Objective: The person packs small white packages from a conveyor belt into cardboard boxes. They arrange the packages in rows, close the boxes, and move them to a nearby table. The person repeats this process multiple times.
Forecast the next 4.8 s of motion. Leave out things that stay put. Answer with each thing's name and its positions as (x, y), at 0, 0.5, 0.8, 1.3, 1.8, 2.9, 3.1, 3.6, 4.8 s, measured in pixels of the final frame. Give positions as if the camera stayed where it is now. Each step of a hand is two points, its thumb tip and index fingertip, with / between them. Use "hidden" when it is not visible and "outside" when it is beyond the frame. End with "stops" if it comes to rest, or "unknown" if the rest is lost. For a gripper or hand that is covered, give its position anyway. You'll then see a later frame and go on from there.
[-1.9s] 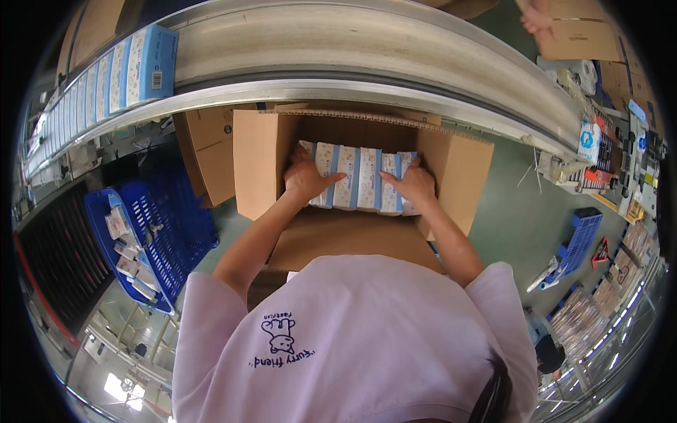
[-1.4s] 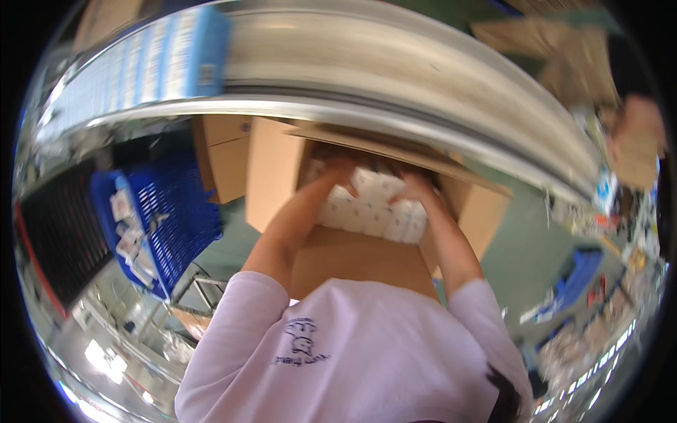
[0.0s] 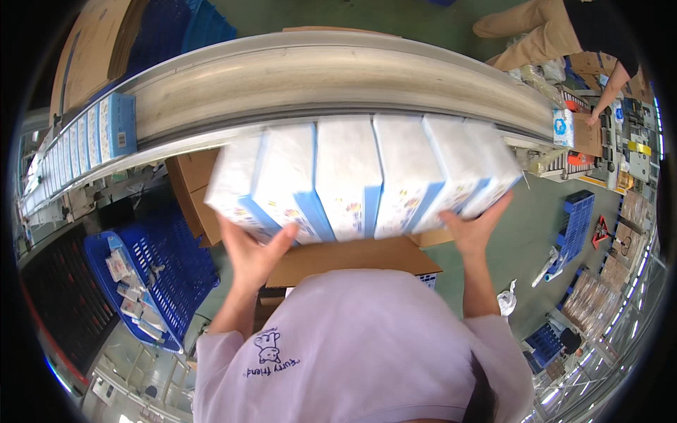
row of blue-and-white tissue packs: (360, 180) (343, 168) (344, 166) (336, 159) stops
row of blue-and-white tissue packs: (95, 135) (95, 135) (95, 135) (95, 135) (145, 111) (343, 236) stops
row of blue-and-white tissue packs: hidden hidden hidden hidden (106, 144) (106, 144) (106, 144) (105, 134) (345, 212)
left hand: (294, 213)/(245, 169) (322, 203)/(326, 153) (327, 174)/(311, 147) (321, 186)/(310, 167) (119, 108)/(106, 125) (317, 214)/(298, 215) (333, 219)/(304, 223) (99, 147)/(90, 147) (299, 211)/(263, 187)
right hand: (433, 201)/(490, 166) (367, 206)/(365, 159) (366, 172)/(383, 146) (368, 176)/(381, 166) (375, 84)/(377, 80) (378, 214)/(398, 216) (376, 220)/(390, 209) (382, 75)/(374, 69) (403, 216)/(432, 186)

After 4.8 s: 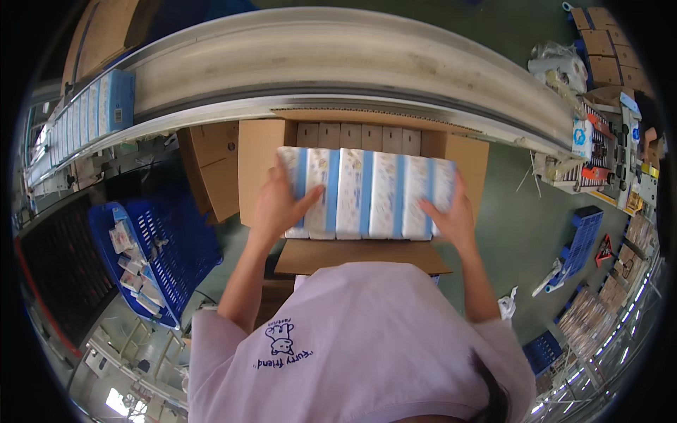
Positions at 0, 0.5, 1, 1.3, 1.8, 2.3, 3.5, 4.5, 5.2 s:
row of blue-and-white tissue packs: (367, 195) (360, 187) (363, 179) (363, 179) (363, 179) (363, 179) (363, 179) hidden hidden
row of blue-and-white tissue packs: (93, 111) (93, 111) (108, 106) (137, 95) (328, 45) (368, 168) (366, 138) hidden hidden
brown cardboard box: (362, 190) (362, 190) (362, 190) (362, 190) (362, 190) (362, 190) (360, 181) (350, 188) (395, 197)
left hand: (318, 190)/(281, 163) (348, 166)/(330, 159) (93, 131)/(83, 137) (102, 99)/(89, 117) (278, 52)/(254, 51) (318, 179)/(277, 158) (235, 170)/(239, 172) (314, 207)/(324, 186) (332, 159)/(339, 159)
right hand: (426, 204)/(456, 176) (402, 174)/(409, 154) (418, 54)/(418, 44) (411, 71)/(408, 59) (416, 59)/(442, 49) (426, 178)/(453, 160) (498, 190)/(487, 183) (427, 172)/(448, 164) (465, 204)/(445, 201)

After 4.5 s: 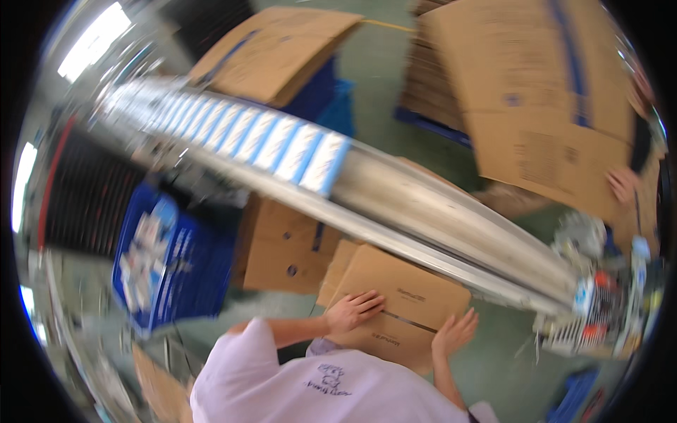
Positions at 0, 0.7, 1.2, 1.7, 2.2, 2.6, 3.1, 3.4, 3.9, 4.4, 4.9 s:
brown cardboard box: (397, 312) (418, 331) (482, 387) (532, 384) (580, 335) (593, 311) (602, 307) (604, 304) (609, 306) (609, 306) hidden
left hand: (367, 315)/(382, 303) (394, 286)/(393, 289) (520, 341)/(508, 340) (571, 348)/(559, 343) (593, 300)/(583, 303) (590, 307)/(580, 301) (599, 307)/(597, 293) (594, 312)/(590, 302) (517, 330)/(511, 330) (494, 391)/(489, 390) (457, 422)/(454, 422)
right hand: (454, 315)/(470, 313) (467, 352)/(450, 348) outside/(463, 417) outside/(507, 419) (591, 354)/(581, 354) (607, 296)/(602, 302) (606, 301)/(613, 295) (602, 303)/(609, 297) (587, 310)/(592, 302) (537, 364)/(535, 363) (532, 345)/(528, 347)

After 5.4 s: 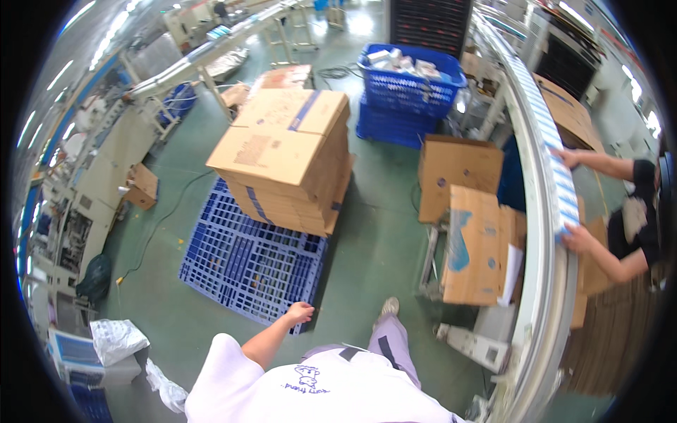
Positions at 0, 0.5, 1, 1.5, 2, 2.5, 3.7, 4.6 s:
folding cardboard carton with blue stripe: (280, 132) (280, 132) (287, 129) (277, 77) (461, 125) (531, 199) (537, 173) (510, 197)
left hand: (313, 308)/(312, 309) (320, 171)/(318, 166) (318, 170)/(313, 152) (275, 76)/(279, 73) (445, 85)/(453, 85) (516, 167)/(520, 181) (567, 184)/(586, 190) (500, 131)/(486, 149)
right hand: (405, 371)/(402, 372) (446, 279)/(443, 282) (422, 246)/(421, 249) (437, 235)/(435, 236) (507, 131)/(518, 144) (566, 260)/(576, 298) (528, 195)/(548, 203) (512, 127)/(521, 140)

